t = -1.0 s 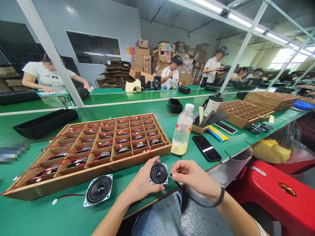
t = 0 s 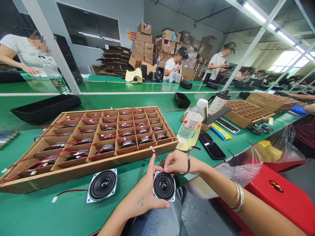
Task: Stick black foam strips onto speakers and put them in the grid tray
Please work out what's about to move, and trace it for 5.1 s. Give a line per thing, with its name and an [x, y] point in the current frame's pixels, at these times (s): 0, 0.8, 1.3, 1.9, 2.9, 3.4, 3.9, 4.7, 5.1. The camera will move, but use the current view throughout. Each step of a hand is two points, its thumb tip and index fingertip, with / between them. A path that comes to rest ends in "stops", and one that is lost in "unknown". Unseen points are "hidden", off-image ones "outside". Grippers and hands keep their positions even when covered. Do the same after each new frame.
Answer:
square speaker with red wire: [164, 186] [164, 186] [165, 185] [158, 180] [159, 180] [160, 180] [162, 179] [165, 181] [166, 181]
black foam strip: [188, 162] [196, 165] [190, 161] [189, 169] [192, 174] [192, 194] [187, 204] [191, 173] [194, 186]
left hand: [170, 205]/[154, 154] [168, 202]/[154, 154] [168, 202]/[159, 157] [160, 191]/[157, 168] [158, 190]/[161, 168] [159, 188]/[163, 168] [164, 188]/[165, 169] [161, 197]/[164, 168] [162, 196]/[167, 170]
right hand: [164, 171]/[165, 173] [163, 171]/[164, 174] [163, 173]/[167, 174] [191, 177]/[179, 169] [227, 188]/[222, 184] [225, 224]/[221, 221] unknown

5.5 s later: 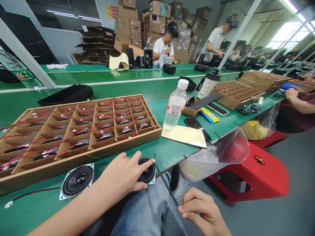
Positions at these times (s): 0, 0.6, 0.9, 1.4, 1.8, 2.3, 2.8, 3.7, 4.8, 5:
square speaker with red wire: [146, 171] [144, 170] [145, 169] [146, 169] [147, 170] [148, 171] [149, 171] [148, 169] [151, 172] [152, 172]
black foam strip: [167, 186] [161, 152] [161, 154] [162, 157] [164, 162] [165, 165] [164, 173] [155, 156] [157, 161] [158, 162]
left hand: [143, 184]/[153, 160] [136, 178]/[145, 149] [140, 184]/[145, 156] [141, 186]/[146, 158] [143, 186]/[148, 157] [148, 184]/[152, 158] [150, 181]/[156, 160] [145, 187]/[148, 160] [150, 186]/[153, 160] [152, 186]/[155, 160]
right hand: [182, 209]/[178, 210] [177, 148]/[176, 148] [179, 151]/[178, 152] [180, 158]/[179, 158] [180, 166]/[178, 167] [178, 172]/[175, 173] [170, 181]/[168, 184] [164, 155]/[164, 155] [162, 165]/[161, 167] [160, 167]/[159, 168]

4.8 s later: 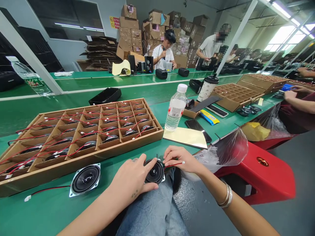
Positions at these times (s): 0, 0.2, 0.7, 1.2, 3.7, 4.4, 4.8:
square speaker with red wire: [154, 172] [155, 172] [155, 172] [149, 181] [50, 109] stops
square speaker with red wire: [85, 180] [85, 180] [85, 180] [85, 180] [85, 180] [128, 184] [129, 182]
black foam strip: hidden hidden hidden hidden hidden [146, 170] [157, 167]
left hand: [154, 185]/[155, 160] [155, 185]/[158, 160] [156, 185]/[158, 161] [155, 198]/[157, 162] [105, 210]/[114, 166] [124, 198]/[126, 164] [125, 192]/[125, 164]
right hand: [164, 164]/[164, 166] [162, 166]/[162, 167] [168, 173]/[161, 167] [163, 139]/[161, 141] unknown

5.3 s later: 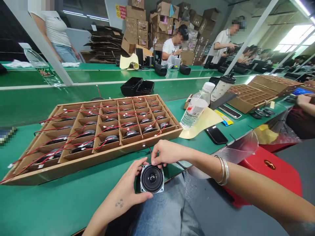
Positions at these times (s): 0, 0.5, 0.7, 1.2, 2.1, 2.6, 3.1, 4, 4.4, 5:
black foam strip: [176, 165] [178, 164] [178, 163] [173, 159] [187, 178] [187, 201] [183, 163] [178, 157] [182, 165] [185, 189]
left hand: [149, 191]/[146, 160] [149, 192]/[145, 160] [149, 190]/[145, 158] [149, 189]/[150, 164] [151, 190]/[156, 166] [151, 188]/[160, 166] [159, 195]/[158, 162] [152, 195]/[153, 166] [153, 194]/[156, 165] [152, 192]/[162, 164]
right hand: [153, 165]/[154, 167] [153, 164]/[153, 167] [153, 164]/[153, 168] [187, 160]/[181, 161] [216, 189]/[216, 194] outside [209, 167]/[208, 169] [202, 152]/[203, 153] [206, 169]/[207, 171] [202, 211]/[205, 215]

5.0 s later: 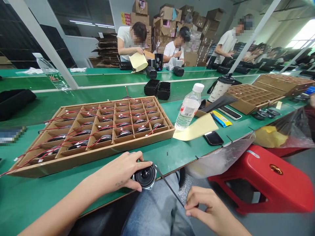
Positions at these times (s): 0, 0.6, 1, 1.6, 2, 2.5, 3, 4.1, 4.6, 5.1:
black foam strip: [170, 188] [166, 171] [162, 156] [158, 155] [160, 154] [163, 160] [165, 167] [159, 160] [165, 172] [163, 178]
left hand: [139, 190]/[152, 164] [149, 184]/[151, 157] [140, 187]/[149, 159] [142, 193]/[145, 165] [143, 192]/[145, 164] [143, 189]/[150, 164] [143, 188]/[151, 162] [145, 190]/[147, 164] [145, 190]/[154, 164] [147, 189]/[156, 167]
right hand: [185, 210]/[187, 214] [177, 181]/[179, 184] [176, 155]/[178, 156] [170, 149]/[173, 149] [173, 149]/[175, 149] [176, 162]/[179, 163] [177, 175]/[179, 177] [169, 157]/[169, 160] [175, 181]/[177, 185] [168, 188]/[168, 192]

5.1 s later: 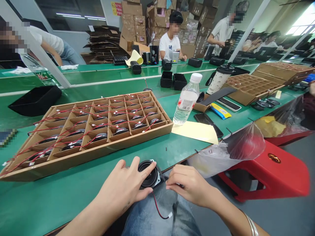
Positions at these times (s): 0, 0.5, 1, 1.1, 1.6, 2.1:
black foam strip: [162, 174] [158, 160] [158, 157] [159, 159] stops
left hand: [146, 186]/[155, 163] [154, 184]/[146, 150] [149, 182]/[152, 158] [150, 182]/[153, 158] [154, 183]/[154, 159] [154, 183]/[155, 159]
right hand: [167, 185]/[168, 188] [163, 164]/[161, 160] [165, 162]/[167, 162] [165, 163]/[167, 164] [164, 167]/[164, 167] [162, 159]/[160, 163]

